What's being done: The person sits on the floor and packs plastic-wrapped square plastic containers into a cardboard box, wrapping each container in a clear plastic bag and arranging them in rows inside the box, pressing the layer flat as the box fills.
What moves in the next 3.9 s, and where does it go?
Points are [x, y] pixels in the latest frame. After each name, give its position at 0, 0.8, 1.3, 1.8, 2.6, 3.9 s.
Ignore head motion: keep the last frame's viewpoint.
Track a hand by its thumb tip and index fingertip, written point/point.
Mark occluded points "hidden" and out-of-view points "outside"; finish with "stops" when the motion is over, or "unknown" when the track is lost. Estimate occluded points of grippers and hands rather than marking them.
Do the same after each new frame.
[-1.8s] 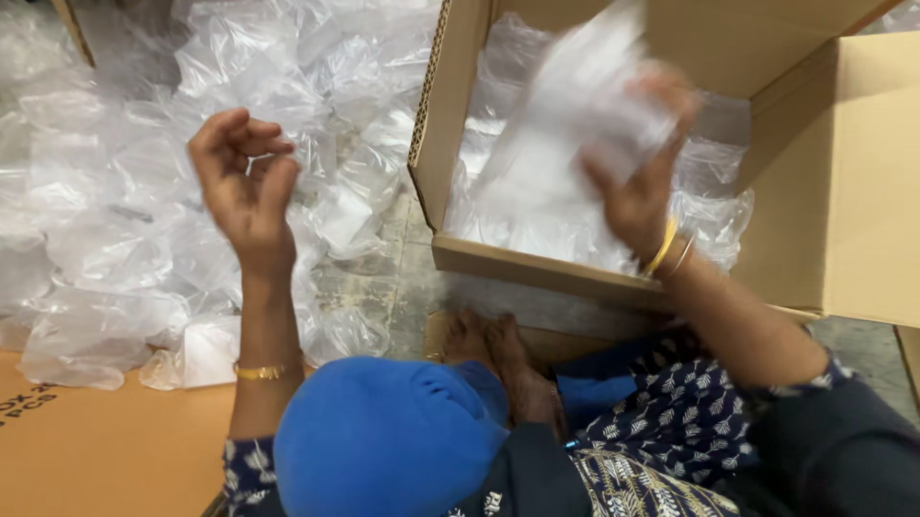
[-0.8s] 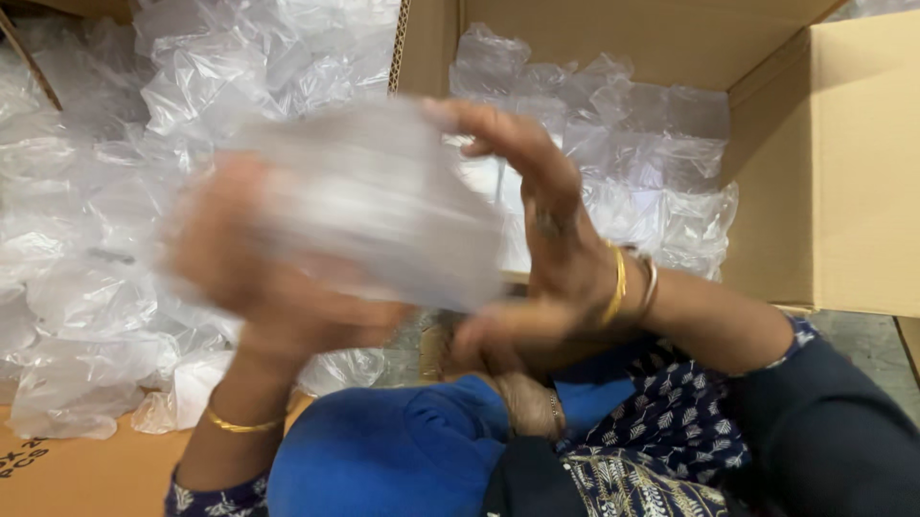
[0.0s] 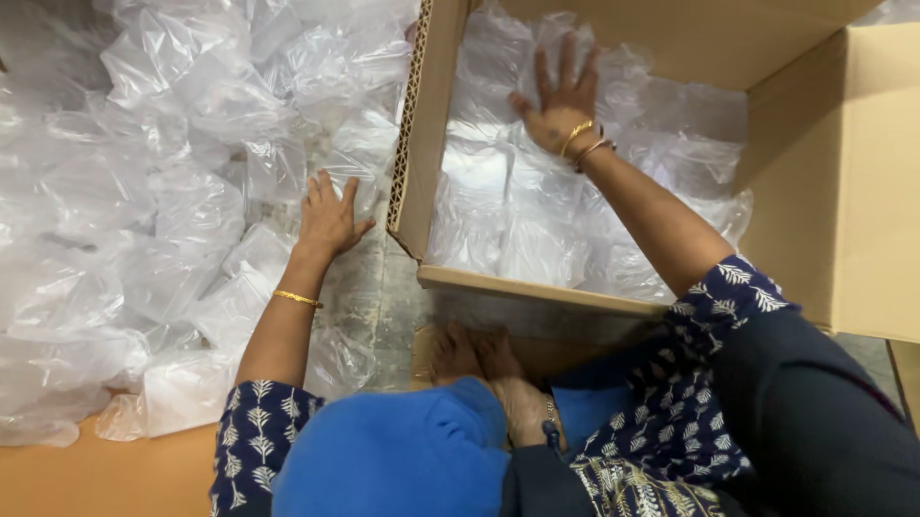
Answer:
bagged square plastic container: [352, 175] [285, 204] [628, 156] [599, 252] stops
bagged square plastic container: hidden hidden [259, 279] [254, 263] [595, 193] [603, 184]
bagged square plastic container: hidden hidden hidden hidden [266, 259] [489, 277]
left hand: [380, 217]/[359, 165] [299, 222]/[249, 205] [265, 256]/[182, 234] [300, 269]/[198, 239] [297, 282]/[248, 220] [445, 342]/[396, 309]
right hand: [509, 97]/[542, 43] [492, 222]/[491, 152] [665, 205]/[694, 123] [567, 237]/[563, 186] [597, 187]/[606, 153] [507, 315]/[560, 194]

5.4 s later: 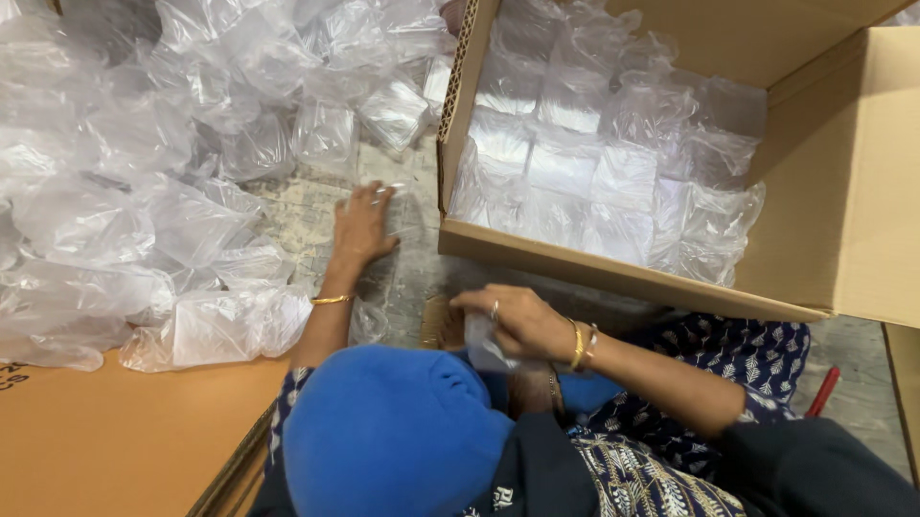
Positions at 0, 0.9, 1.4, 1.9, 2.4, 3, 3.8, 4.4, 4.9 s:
clear square plastic container: [391, 213] [361, 220] [361, 220] [361, 220] [364, 243] [366, 252] [353, 290] [719, 76] [653, 63]
clear plastic bag: [486, 342] [401, 302] [389, 278] [367, 257] [366, 256] [366, 256] [353, 295] [717, 76] [654, 58]
bagged square plastic container: [273, 319] [273, 319] [273, 319] [273, 319] [273, 319] [273, 319] [273, 319] [268, 289] [279, 282]
left hand: [402, 240]/[395, 179] [361, 256]/[355, 253] [321, 259]/[327, 257] [334, 242]/[322, 236] [330, 244]/[324, 241] [332, 239]/[323, 232] [316, 251]/[327, 244] [325, 287]/[279, 261] [316, 286]/[278, 256]
right hand: [496, 327]/[459, 304] [388, 270]/[374, 250] [404, 223]/[402, 232] [389, 216]/[394, 202] [393, 222]/[397, 220] [395, 228]/[397, 232] [363, 261]/[361, 236] [743, 74]/[762, 39] [651, 49]/[694, 28]

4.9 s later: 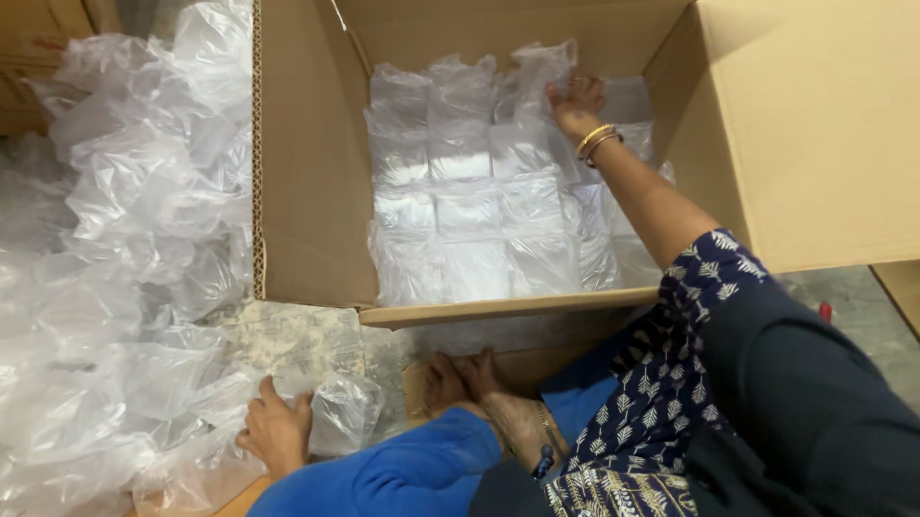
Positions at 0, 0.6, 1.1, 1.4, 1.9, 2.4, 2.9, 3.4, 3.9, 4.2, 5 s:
clear square plastic container: [540, 89] [517, 86] stops
clear plastic bag: [540, 83] [516, 82] stops
bagged square plastic container: [266, 405] [222, 402] [592, 153] [608, 230] [608, 239] [607, 251] stops
bagged square plastic container: [208, 462] [230, 445] [246, 433] [255, 426] [263, 351] [602, 154] [599, 187] [598, 198] stops
bagged square plastic container: [345, 409] [345, 409] [345, 409] [345, 409] [345, 409] [345, 409] [360, 389] [355, 362] [615, 107] [587, 132] [587, 144]
bagged square plastic container: hidden hidden hidden hidden hidden hidden [216, 420] [216, 420] [229, 390] [227, 389] [270, 353]
left hand: [310, 392]/[266, 375] [244, 415]/[117, 414] [184, 334]/[113, 341] [289, 391]/[225, 392] [268, 367]/[196, 330] [262, 332]/[214, 308] [410, 397]/[375, 342] [373, 319]/[338, 372] [272, 374]/[195, 371] [273, 358]/[184, 360] [332, 369]/[250, 437]
right hand: [535, 77]/[568, 44] [463, 227]/[467, 151] [619, 161]/[629, 118] [609, 246]/[603, 211] [527, 265]/[513, 198] [628, 140]/[640, 105] [596, 183]/[603, 155] [421, 407]/[394, 310] [623, 87]/[634, 56] [568, 129]/[603, 98] [404, 408]/[364, 271]

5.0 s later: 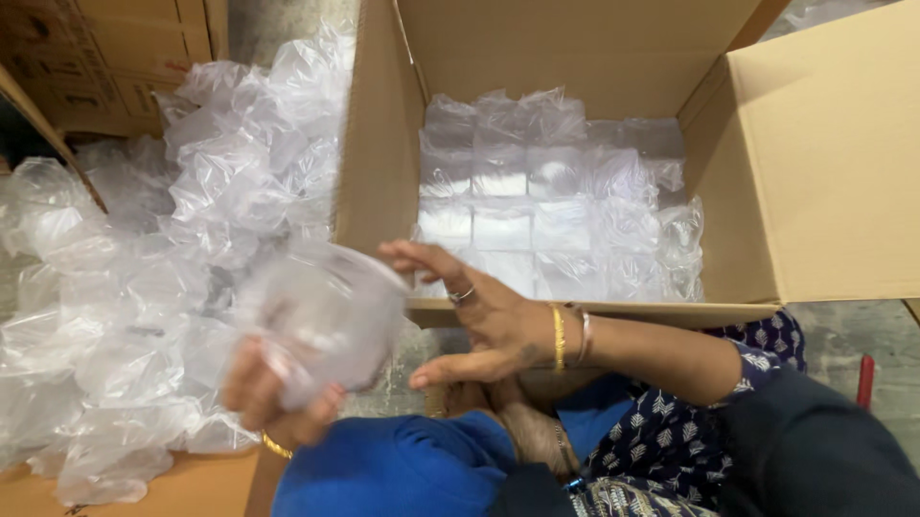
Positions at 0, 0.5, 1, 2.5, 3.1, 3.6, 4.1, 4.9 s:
bagged square plastic container: [319, 319] [656, 89] [613, 131] [610, 122] stops
bagged square plastic container: [208, 419] [208, 419] [217, 409] [651, 158] [697, 253] [696, 252] [686, 274] [686, 274]
bagged square plastic container: hidden hidden hidden hidden [227, 376] [318, 343] [303, 303] [682, 199]
left hand: [366, 349]/[297, 382] [214, 331]/[113, 372] [241, 381]/[193, 416] [187, 307]/[106, 314] [260, 359]/[181, 365] [363, 333]/[291, 316] [365, 325]/[287, 294] [229, 308]/[164, 314]
right hand: [426, 383]/[408, 250] [658, 75]/[721, 19] [598, 115]/[615, 91] [666, 184]/[672, 118] [645, 242]/[666, 223] [633, 229]/[669, 202] [580, 254]/[590, 190] [658, 169]/[680, 161]

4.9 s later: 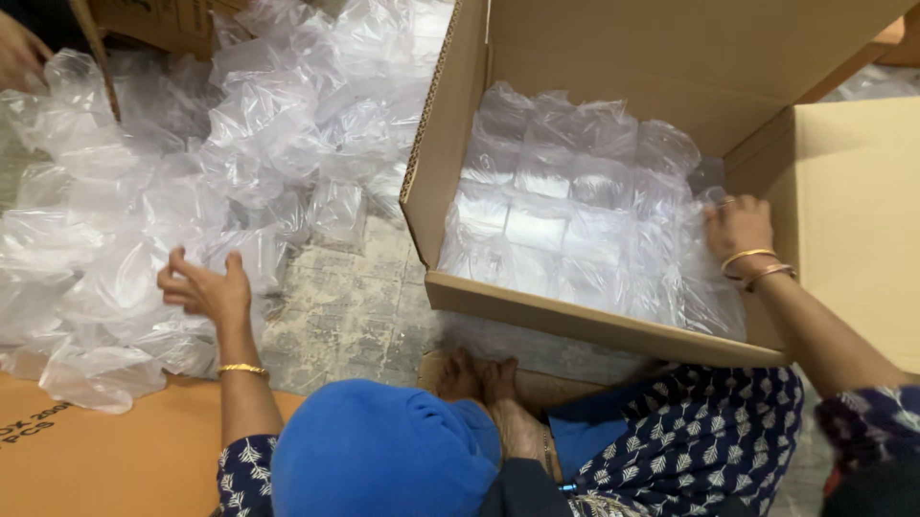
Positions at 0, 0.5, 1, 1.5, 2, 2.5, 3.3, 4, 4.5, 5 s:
bagged square plastic container: [710, 241] [708, 250] [713, 253] [714, 264] stops
bagged square plastic container: [223, 314] [225, 314] [359, 300] [471, 248] [735, 153] [719, 200] [720, 212] stops
bagged square plastic container: hidden hidden hidden hidden hidden hidden hidden [194, 319] [312, 248] [317, 258]
left hand: [237, 249]/[170, 240] [260, 296]/[199, 282] [354, 285]/[317, 250] [445, 330]/[429, 293] [502, 315]/[516, 266] [490, 318]/[504, 276] [162, 294]/[86, 314] [224, 319]/[162, 309] [341, 253]/[286, 210] [329, 278]/[302, 233]
right hand: [692, 208]/[714, 204] [661, 223]/[692, 211] [644, 219]/[678, 187] [425, 334]/[423, 334] [687, 191]/[675, 118] [653, 192]/[684, 159] [661, 245]/[698, 217] [617, 279]/[630, 239] [503, 298]/[490, 272] [496, 346]/[475, 313]

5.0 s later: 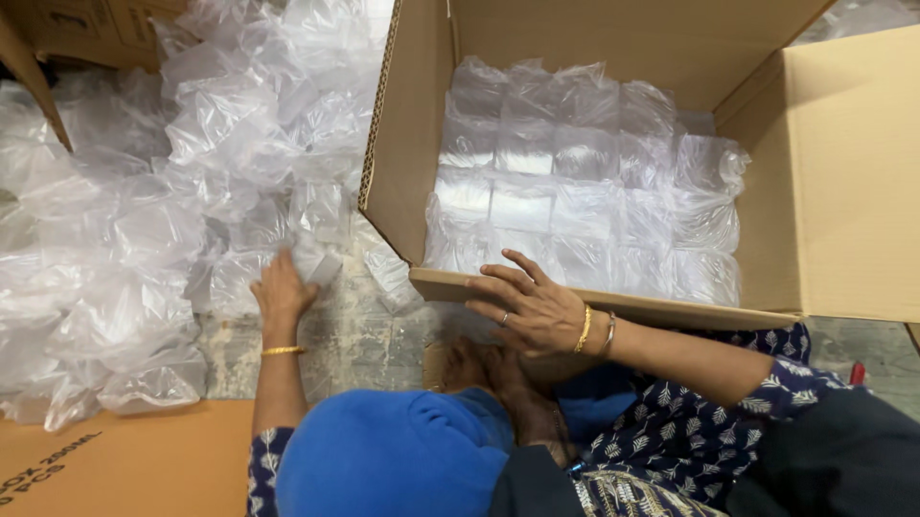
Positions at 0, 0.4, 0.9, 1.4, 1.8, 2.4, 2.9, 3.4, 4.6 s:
bagged square plastic container: [305, 264] [307, 307] [649, 76] [713, 102] [702, 119] [703, 111] stops
bagged square plastic container: [391, 276] [391, 276] hidden hidden hidden [388, 283] [386, 263] [253, 213] [473, 234]
left hand: [321, 282]/[287, 240] [326, 289]/[284, 268] [473, 291]/[457, 231] [472, 302]/[476, 265] [461, 300]/[466, 271] [423, 303]/[396, 260] [415, 285]/[394, 240] [308, 234]/[219, 222] [172, 230]/[102, 255]
right hand: [496, 332]/[470, 303] [422, 341]/[422, 398] [599, 133]/[616, 59] [683, 141]/[695, 67] [642, 136]/[689, 89] [625, 227]/[651, 182] [594, 273]/[570, 239] [584, 287]/[544, 264] [461, 233]/[495, 238]

